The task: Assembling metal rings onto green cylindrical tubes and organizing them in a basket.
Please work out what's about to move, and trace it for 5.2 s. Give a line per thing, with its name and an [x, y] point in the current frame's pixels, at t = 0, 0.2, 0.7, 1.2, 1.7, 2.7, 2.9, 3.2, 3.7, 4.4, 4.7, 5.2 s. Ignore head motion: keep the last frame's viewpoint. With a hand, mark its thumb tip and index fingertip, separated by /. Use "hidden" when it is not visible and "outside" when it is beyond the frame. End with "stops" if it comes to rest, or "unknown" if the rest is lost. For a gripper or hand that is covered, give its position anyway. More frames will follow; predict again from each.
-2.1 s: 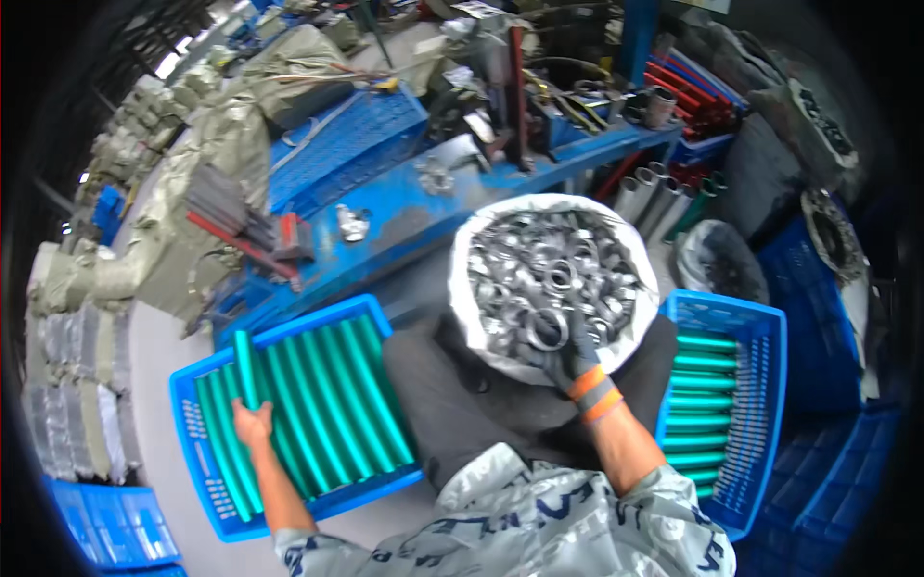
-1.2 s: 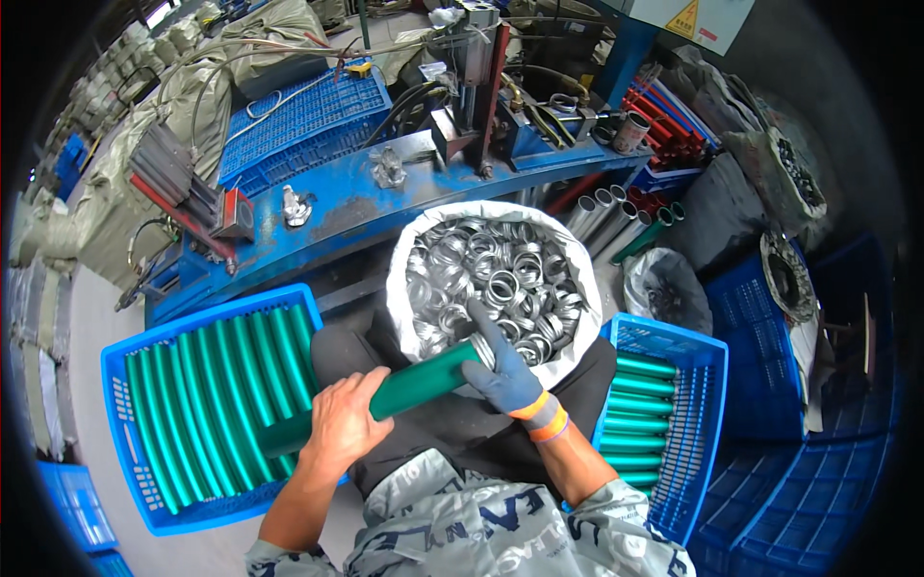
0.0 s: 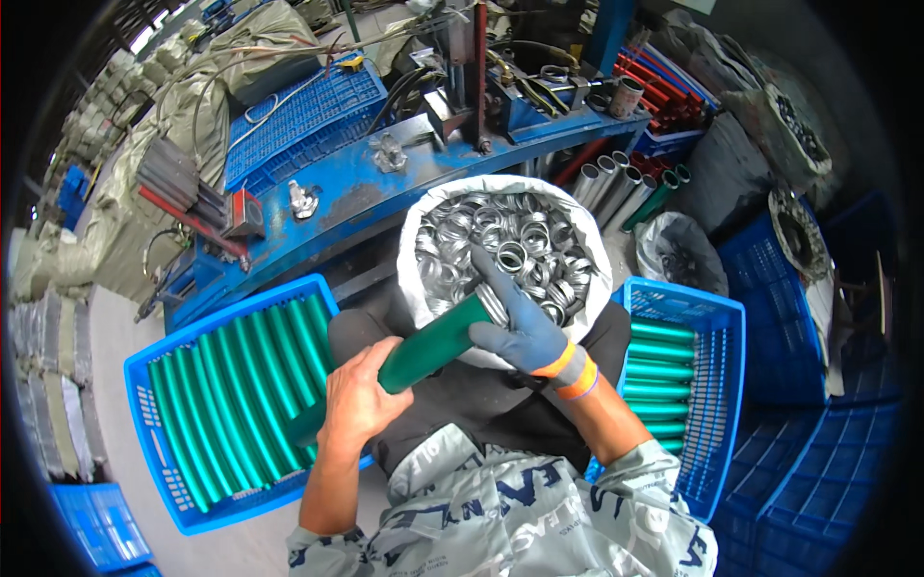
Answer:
green tube: [397, 368] [379, 377] [409, 339] [331, 385] [348, 394] [330, 384] [349, 364] [372, 361] [380, 342] [344, 156] [347, 159] [325, 170]
silver metal ring: [491, 304] [473, 316] [454, 270] [254, 310] [257, 333] [232, 384] [250, 386] [256, 395] [265, 378] [256, 204] [268, 204] [246, 218]
silver metal ring: hidden hidden hidden hidden hidden hidden [508, 305] [488, 322] [488, 309] [427, 121] [426, 128] [406, 133]
left hand: [406, 385]/[400, 345] [403, 388]/[401, 349] [410, 380]/[388, 337] [256, 297]/[298, 239] [289, 319]/[315, 300] [332, 388]/[355, 373] [333, 379]/[353, 363] [330, 383]/[347, 368] [321, 363]/[343, 345] [328, 168]/[335, 174] [339, 172]/[349, 179] [315, 285]/[300, 283]
right hand: [472, 337]/[477, 254] [472, 341]/[477, 267] [489, 327]/[511, 215] [470, 447]/[468, 391] [476, 471]/[463, 428] [475, 308]/[481, 295] [504, 317]/[499, 318] [496, 355]/[493, 309] [487, 344]/[478, 291] [505, 327]/[511, 298] [509, 326]/[513, 297] [502, 330]/[500, 313]

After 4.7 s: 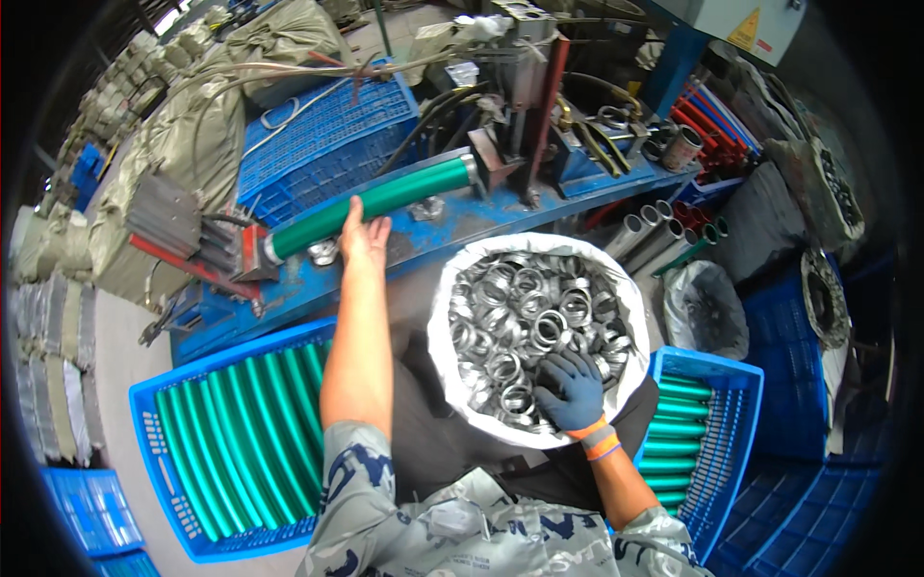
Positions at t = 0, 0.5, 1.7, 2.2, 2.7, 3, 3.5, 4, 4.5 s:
green tube: [370, 202] [343, 212] stops
green tube: hidden hidden [418, 516] [409, 512] [329, 545] [400, 498] [391, 500] [391, 486] [285, 479]
silver metal ring: [271, 248] [247, 267] stops
silver metal ring: [471, 170] [449, 175] stops
silver metal ring: hidden hidden [535, 435] [526, 444] [159, 446] [258, 484] [253, 493] [253, 480] [206, 497]
silver metal ring: hidden hidden hidden hidden hidden [529, 432] [522, 440] [514, 431] [408, 395]
left hand: [355, 196]/[365, 201] [329, 335]/[310, 327] [384, 505]/[383, 468] [392, 505]/[393, 467] [347, 506]/[328, 449] [341, 471]/[354, 445] [345, 471]/[362, 446] [338, 457]/[356, 428] [261, 475]/[279, 445]
right hand: [540, 393]/[548, 365] [534, 399]/[533, 381] [567, 420]/[521, 385] [503, 468]/[522, 397] [519, 414]/[510, 396] [554, 420]/[532, 409] [498, 456]/[531, 391] [490, 449]/[518, 374] [375, 293]/[390, 219]

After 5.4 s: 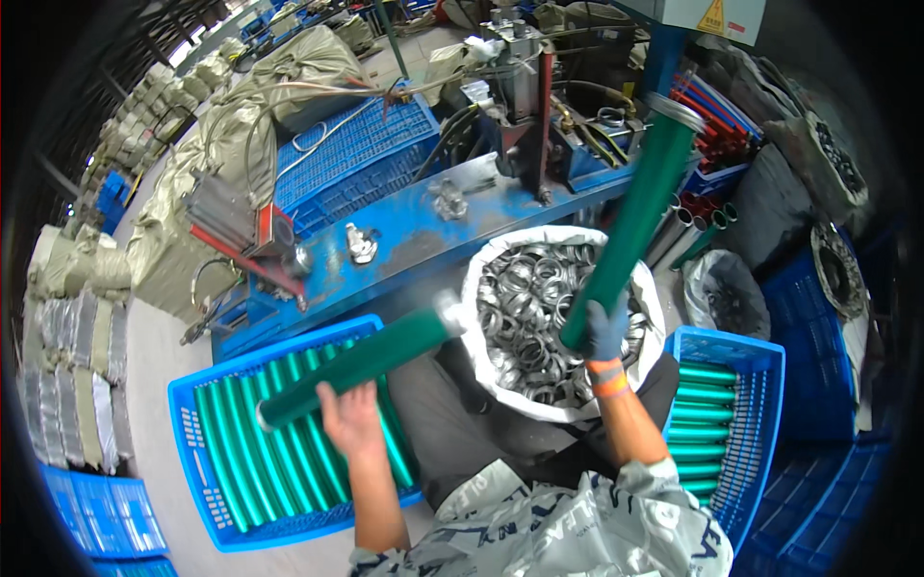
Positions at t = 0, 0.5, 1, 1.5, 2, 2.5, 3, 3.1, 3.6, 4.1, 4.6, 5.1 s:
green tube: [632, 224] [729, 337] [694, 302] [806, 361] [704, 521] [677, 533] [681, 525] [681, 525] hidden hidden hidden hidden
green tube: [361, 364] [397, 200] [404, 202] [355, 191] [405, 190] stops
green tube: hidden hidden hidden hidden hidden hidden hidden hidden hidden hidden [431, 378] [473, 409]
silver metal ring: [567, 346] [632, 416] [609, 392] [623, 479] [627, 520] hidden hidden hidden hidden hidden hidden hidden
silver metal ring: [676, 113] [796, 254] [758, 215] [868, 281] [747, 511] [710, 527] [708, 514] hidden hidden hidden hidden hidden
silver metal ring: [264, 415] [305, 251] [315, 247] hidden hidden hidden hidden hidden [322, 235] stops
silver metal ring: [452, 314] [489, 162] [491, 167] hidden hidden hidden hidden hidden [491, 162] stops
silver metal ring: hidden hidden hidden hidden hidden hidden hidden hidden hidden hidden [583, 343] [581, 371]
left hand: [319, 389]/[338, 366] [382, 197]/[389, 199] [392, 198]/[400, 208] [362, 201]/[364, 196] [389, 209]/[388, 205] [399, 304]/[389, 302] [437, 408]/[413, 425] [455, 410]/[437, 423] [299, 423]/[278, 421] [315, 417]/[285, 416] [414, 418]/[402, 379] [452, 439]/[459, 396]
right hand: [588, 303]/[605, 269] [682, 387]/[674, 373] [656, 353]/[659, 332] [755, 399]/[767, 391] [673, 511]/[674, 522] [634, 529]/[650, 542] [653, 500]/[652, 501] [705, 462]/[709, 455] [521, 366]/[515, 328] [544, 359]/[539, 339] [604, 342]/[579, 329] [571, 396]/[565, 334]

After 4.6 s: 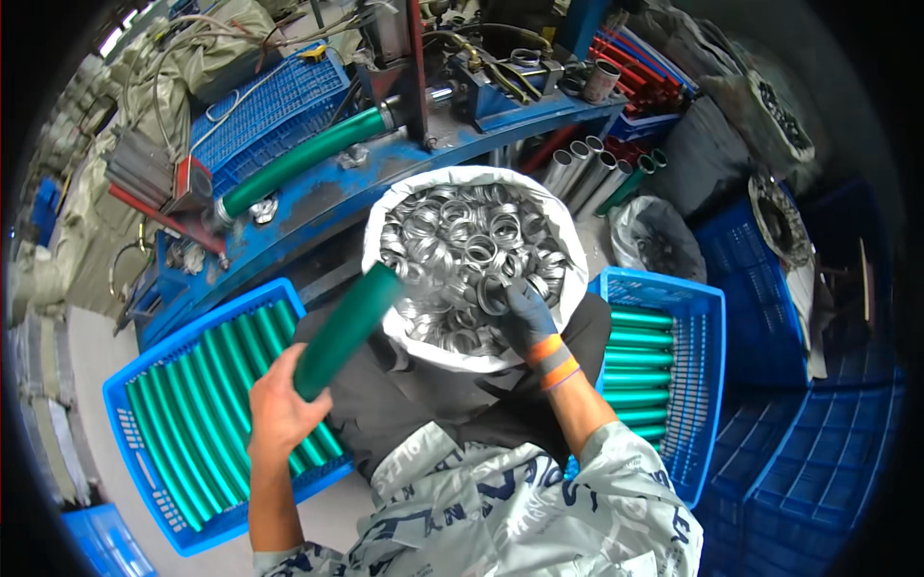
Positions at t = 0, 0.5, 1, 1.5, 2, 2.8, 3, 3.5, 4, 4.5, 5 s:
green tube: [303, 156] [303, 156] [303, 156] [303, 156] [303, 156] [303, 156] [303, 156] [303, 156] [303, 156] [306, 157] [494, 11]
green tube: [335, 343] [380, 372] [375, 368] [300, 389] [351, 356] [349, 362] [343, 362] [346, 365] [332, 346] [275, 389] [297, 248]
silver metal ring: [222, 211] [222, 211] [222, 211] [222, 211] [222, 211] [222, 211] [222, 211] [222, 211] [222, 211] [234, 203] [297, 235]
silver metal ring: [387, 117] [387, 117] [387, 117] [387, 117] [387, 117] [387, 117] [387, 117] [387, 117] [387, 117] [392, 114] [489, 100]
silver metal ring: [495, 293] [502, 320] [457, 309] [141, 385] [233, 406] [220, 402] [210, 396] [226, 402] [238, 391] [154, 453] [165, 291]
silver metal ring: hidden hidden hidden hidden [490, 307] [497, 322] [494, 326] [496, 325] [459, 291] [282, 322] [330, 167]
left hand: [322, 389]/[305, 347] [362, 408]/[362, 359] [364, 402]/[350, 355] [272, 394]/[280, 358] [300, 373]/[318, 345] [312, 372]/[319, 348] [313, 371]/[316, 348] [314, 374]/[319, 351] [289, 361]/[315, 330] [254, 418]/[264, 396] [279, 256]/[288, 244]
right hand: [517, 289]/[491, 280] [484, 348]/[472, 281] [472, 326]/[478, 252] [476, 302]/[487, 301] [495, 314]/[488, 294] [488, 332]/[474, 293] [486, 332]/[473, 292] [478, 354]/[471, 296] [484, 341]/[483, 305] [338, 150]/[328, 122] [468, 137]/[484, 90]

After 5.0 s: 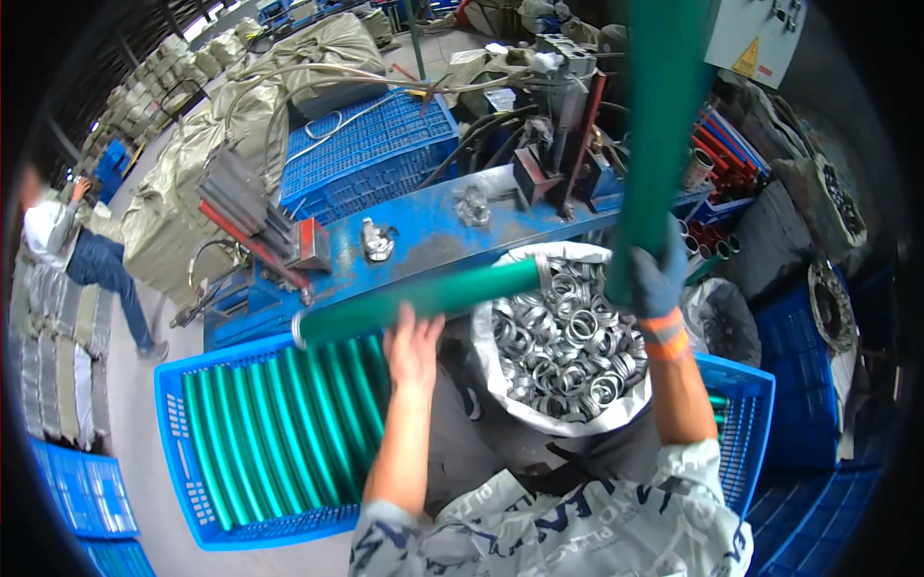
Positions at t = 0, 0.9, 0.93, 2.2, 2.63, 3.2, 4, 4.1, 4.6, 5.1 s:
green tube: [661, 130] [736, 341] [735, 339] [704, 405] [721, 395] hidden hidden hidden hidden hidden
green tube: [422, 300] [420, 206] [418, 206] [434, 208] stops
green tube: hidden hidden hidden hidden hidden hidden [226, 431] [264, 393] [514, 429] [502, 437]
silver metal ring: [431, 295] [663, 444] [664, 445] hidden hidden hidden hidden hidden hidden hidden
silver metal ring: [608, 189] [781, 231] [782, 231] [746, 412] hidden hidden hidden hidden hidden hidden
silver metal ring: [299, 330] [324, 240] [323, 241] hidden hidden [344, 246] stops
silver metal ring: [543, 271] [516, 181] [513, 181] hidden hidden [527, 188] stops
silver metal ring: hidden hidden hidden hidden hidden hidden [601, 373] [636, 375] [629, 393] [615, 406]
left hand: [405, 306]/[410, 292] [415, 197]/[425, 210] [413, 198]/[424, 210] [441, 317]/[429, 310] [425, 373]/[416, 366] [290, 427]/[264, 423] [260, 474]/[233, 473] [284, 451]/[254, 441] [468, 461]/[474, 431] [457, 470]/[460, 436]
right hand: [630, 250]/[642, 204] [709, 409]/[702, 383] [711, 409]/[704, 383] [696, 400]/[684, 410] [671, 381]/[675, 387] [584, 368]/[591, 336] [592, 381]/[599, 379] [613, 380]/[616, 372] [662, 383]/[619, 351] [608, 422]/[611, 364]

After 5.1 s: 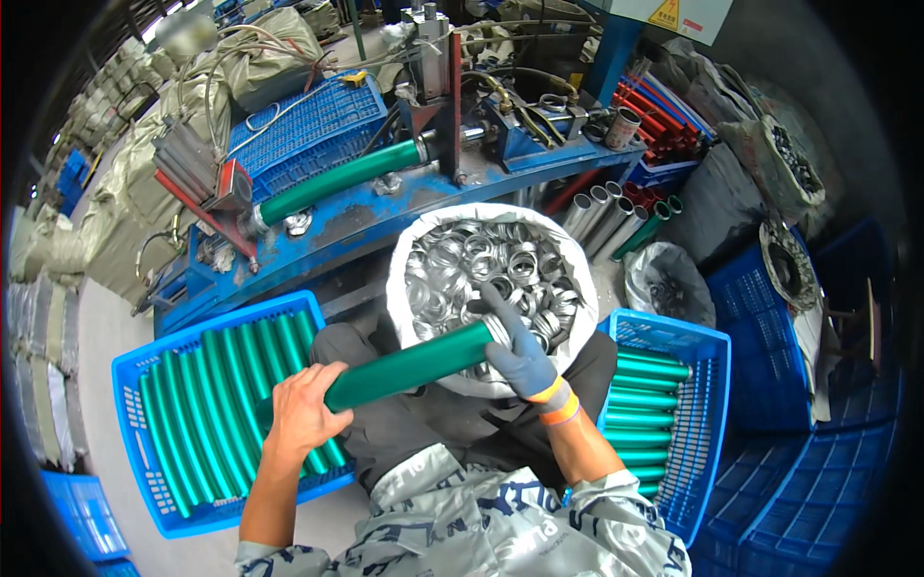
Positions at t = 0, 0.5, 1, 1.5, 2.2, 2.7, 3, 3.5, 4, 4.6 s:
green tube: [338, 179] [338, 179] [338, 179] [338, 179] [338, 179] [341, 177] [308, 167] [739, 241] [731, 364] [648, 420]
green tube: [387, 374] [372, 360] [306, 372] [349, 354] [330, 332] [254, 347] [246, 301] [322, 145] [336, 149] [420, 169]
silver metal ring: [260, 216] [260, 216] [260, 216] [260, 216] [260, 216] [268, 209] [217, 203] [624, 365] [648, 427] [580, 426]
silver metal ring: [422, 149] [422, 149] [422, 149] [422, 149] [422, 149] [426, 148] [415, 135] [787, 121] [758, 309] [709, 410]
silver metal ring: [497, 335] [477, 297] [174, 363] [234, 381] [226, 386] [195, 409] [192, 371] [249, 217] [250, 219] hidden
silver metal ring: hidden hidden hidden [471, 335] [432, 307] [379, 315] [386, 281] [419, 148] [418, 152] hidden
left hand: [345, 408]/[344, 371] [349, 401]/[335, 365] [301, 375]/[300, 349] [323, 363]/[338, 346] [301, 355]/[323, 336] [259, 381]/[275, 365] [267, 335]/[284, 320] [326, 166]/[333, 175] [330, 170]/[340, 183] [328, 170]/[331, 188]
right hand: [487, 351]/[489, 293] [486, 325]/[488, 279] [477, 342]/[475, 334] [474, 315]/[467, 280] [439, 306]/[449, 248] [377, 156]/[375, 146] [368, 163]/[359, 127] [688, 318]/[680, 295] [701, 394]/[707, 390] [634, 416]/[629, 430]

